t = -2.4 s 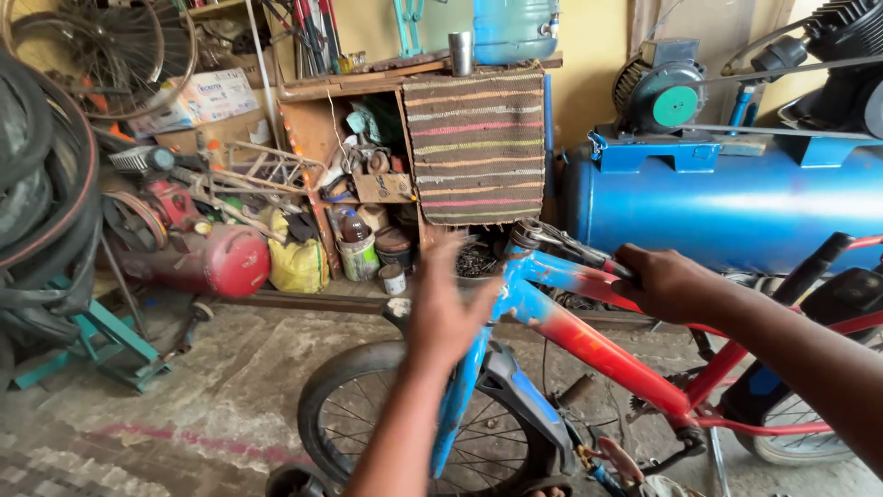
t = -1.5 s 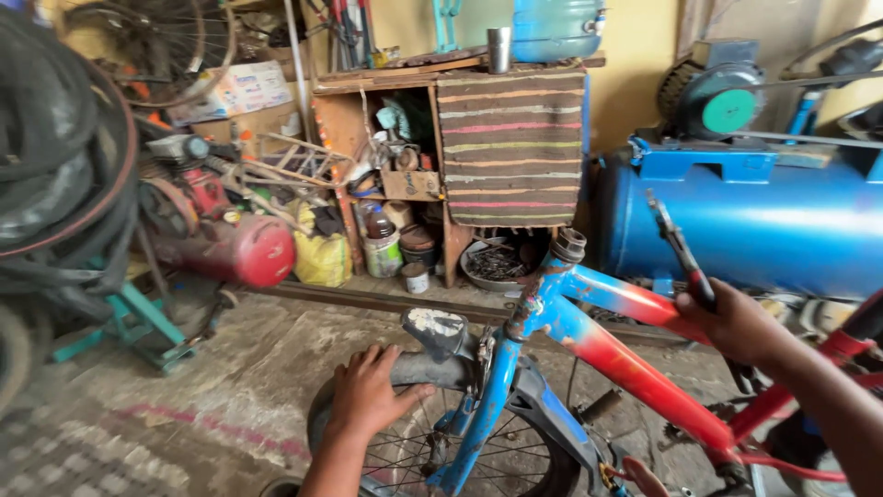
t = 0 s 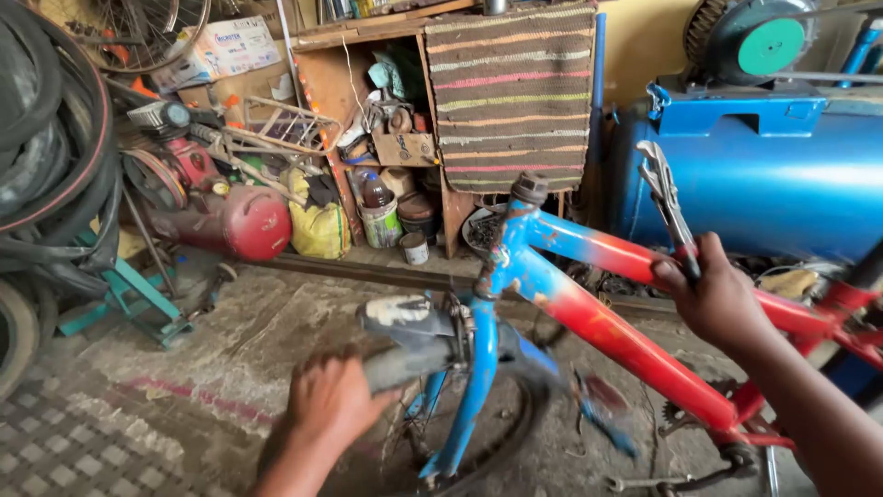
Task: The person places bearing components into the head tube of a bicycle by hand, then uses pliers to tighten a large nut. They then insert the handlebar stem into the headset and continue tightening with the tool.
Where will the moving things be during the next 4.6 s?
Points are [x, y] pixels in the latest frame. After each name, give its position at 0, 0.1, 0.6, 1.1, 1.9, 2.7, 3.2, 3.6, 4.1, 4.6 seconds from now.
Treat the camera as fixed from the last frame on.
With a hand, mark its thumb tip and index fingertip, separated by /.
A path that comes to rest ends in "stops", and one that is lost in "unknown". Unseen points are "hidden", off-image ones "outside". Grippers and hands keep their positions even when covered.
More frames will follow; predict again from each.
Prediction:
red and blue bicycle: [628, 345] [635, 351] [610, 333] [611, 341] [648, 369] [677, 392] [678, 401] [667, 384] [593, 383] [516, 401]
red-handled pliers: [672, 214] [669, 215] [671, 212] [664, 226] [667, 225] [871, 480] outside outside stops
left hand: [400, 397]/[353, 366] [402, 445]/[350, 414] [379, 368]/[360, 316] [368, 344]/[353, 310] [424, 257]/[375, 215] [556, 224]/[515, 206] [544, 244]/[529, 219] [559, 214]/[518, 195] [560, 252]/[512, 225] [553, 296]/[518, 274]
right hand: [659, 267]/[692, 260] [657, 262]/[689, 254] [652, 267]/[681, 261] [648, 275]/[680, 267] [664, 279]/[699, 270] [848, 451]/[851, 462] outside [749, 328]/[756, 334] [550, 301]/[553, 293] [490, 386]/[493, 378]

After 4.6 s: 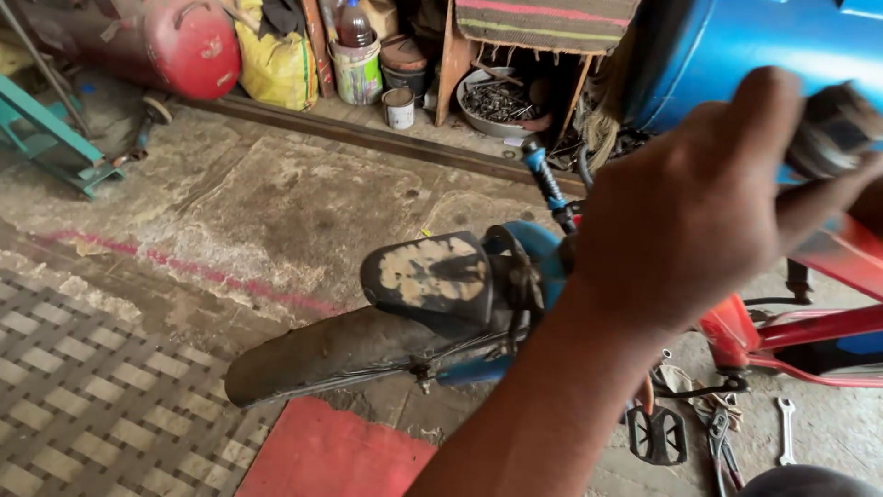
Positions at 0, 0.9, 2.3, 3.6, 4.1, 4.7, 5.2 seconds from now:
red and blue bicycle: [724, 318] [825, 351] outside [846, 228] outside [839, 203] [845, 160]
black handlebar with blue grips and stem: [573, 228] [579, 220] outside outside outside outside outside
left hand: [876, 160]/[778, 120] outside/[844, 171] outside/[865, 55] outside outside unknown
right hand: [545, 272]/[546, 263] [583, 214]/[578, 209] outside outside outside outside outside

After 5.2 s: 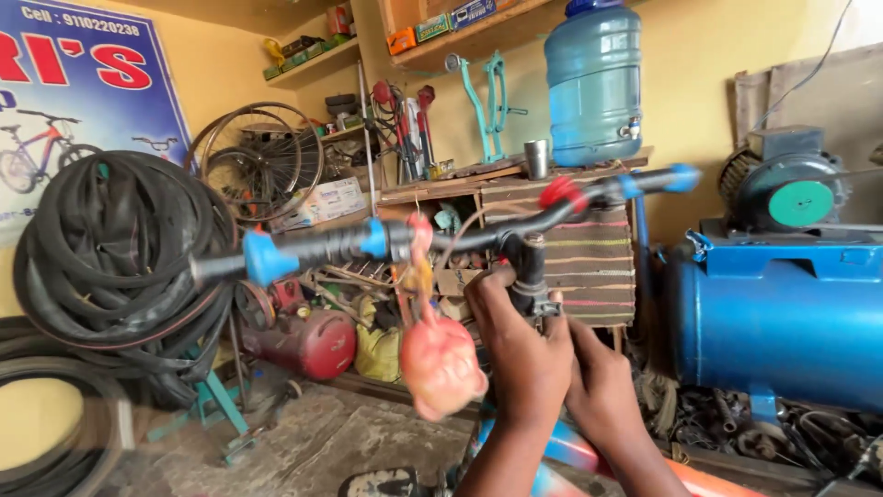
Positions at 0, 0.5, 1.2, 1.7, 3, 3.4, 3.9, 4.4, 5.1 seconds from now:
red and blue bicycle: [593, 476] outside outside outside outside outside outside outside [558, 487]
black handlebar with blue grips and stem: [517, 232] [516, 239] [543, 225] [509, 247] [499, 215] [499, 221] [504, 227] [507, 224] [498, 235]
left hand: [554, 299]/[515, 273] [555, 318]/[523, 278] [515, 375]/[495, 349] [540, 403]/[513, 360] [511, 365]/[507, 322] [500, 348]/[514, 333] [510, 352]/[511, 339] [485, 360]/[487, 317] [440, 316]/[435, 265]
right hand: [560, 351]/[562, 313] [545, 362]/[541, 326] [545, 309]/[551, 306] [546, 309]/[545, 304] [526, 270]/[533, 249] [528, 275]/[533, 253] [522, 289]/[521, 256] [525, 291]/[530, 260] [521, 289]/[522, 261]

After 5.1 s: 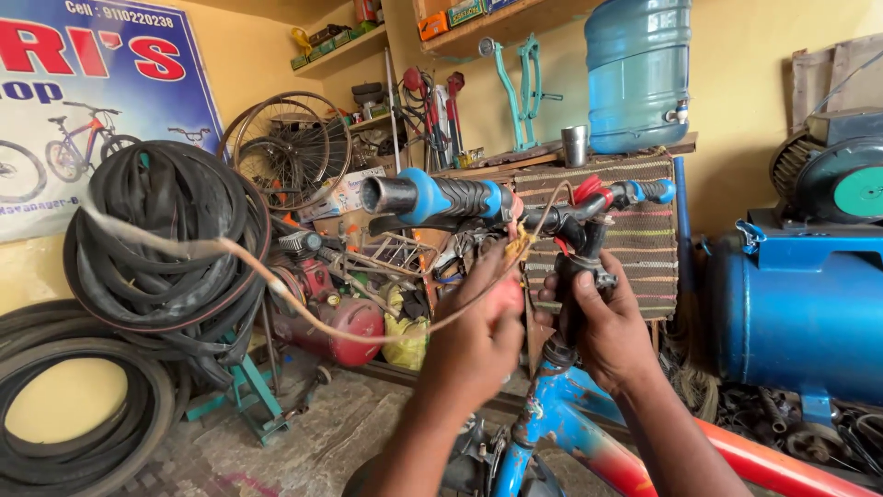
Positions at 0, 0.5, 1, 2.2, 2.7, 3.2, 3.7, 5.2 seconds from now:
red and blue bicycle: [621, 467] [634, 482] [633, 485] outside outside outside outside outside
black handlebar with blue grips and stem: [559, 221] [563, 221] [565, 222] [568, 258] [565, 265] [577, 287] [577, 290] [561, 291]
left hand: [511, 297]/[507, 247] [490, 337]/[509, 284] [568, 333]/[523, 282] [564, 345]/[544, 315] [579, 472]/[534, 386] [580, 462]/[538, 420] outside/[473, 494] outside/[478, 492]
right hand: [582, 274]/[580, 247] [585, 280]/[588, 252] [589, 278]/[588, 249] [591, 297]/[586, 267] [554, 328]/[556, 256] [555, 291]/[540, 259] [567, 289]/[543, 257] [550, 301]/[533, 259]

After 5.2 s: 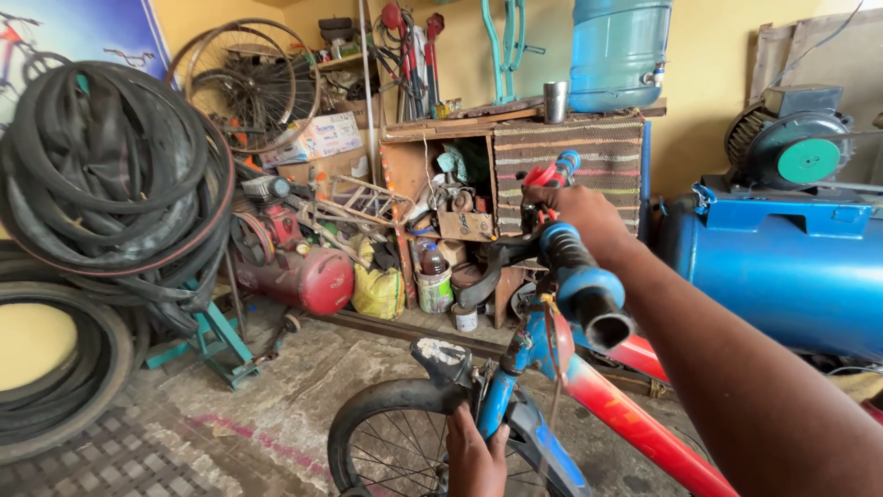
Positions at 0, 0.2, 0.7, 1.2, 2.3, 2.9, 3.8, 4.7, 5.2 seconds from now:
red and blue bicycle: [642, 428] [640, 426] [657, 442] [691, 470] outside outside [552, 474] [641, 429] hidden
black handlebar with blue grips and stem: [552, 221] [548, 216] [545, 219] [563, 233] [514, 268] [465, 287] [406, 280] hidden hidden
left hand: [504, 429]/[464, 402] [509, 434]/[467, 397] [410, 354]/[402, 335] [620, 304]/[613, 312] [392, 369]/[414, 358] [240, 477]/[284, 448] [230, 401]/[254, 390] [624, 335]/[623, 325] unknown
right hand: [542, 230]/[527, 192] [535, 226]/[531, 205] [543, 239]/[533, 192] [593, 251]/[572, 233] [527, 267]/[527, 264] [490, 308]/[478, 291] [437, 283]/[431, 270] outside outside

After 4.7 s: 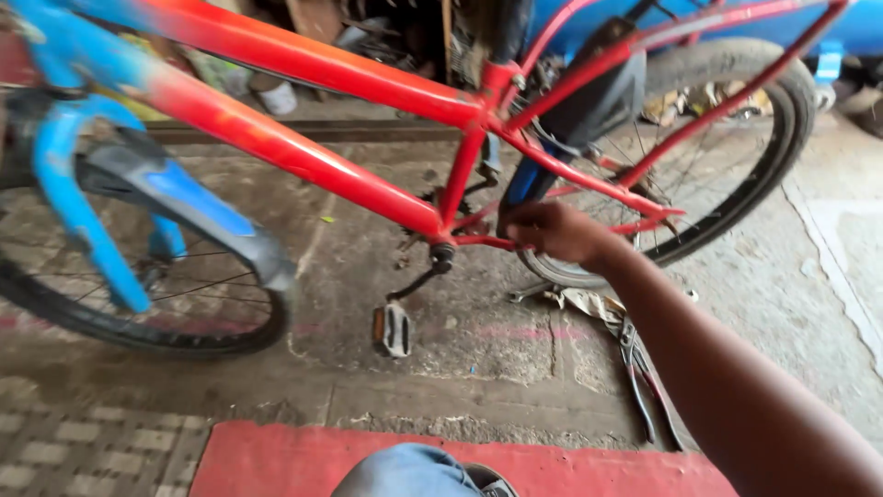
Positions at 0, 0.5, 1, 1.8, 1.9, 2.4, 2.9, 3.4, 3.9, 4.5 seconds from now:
red and blue bicycle: [331, 173] hidden hidden [316, 154] [275, 147] outside hidden hidden outside outside
silver combination wrench: [535, 290] [552, 296] [553, 293] [480, 337] [481, 330] [390, 82] hidden hidden hidden hidden
right hand: [511, 237]/[506, 227] [527, 317]/[542, 293] [514, 330]/[526, 298] [488, 371]/[495, 367] [483, 367]/[490, 362] [372, 180]/[368, 138] unknown

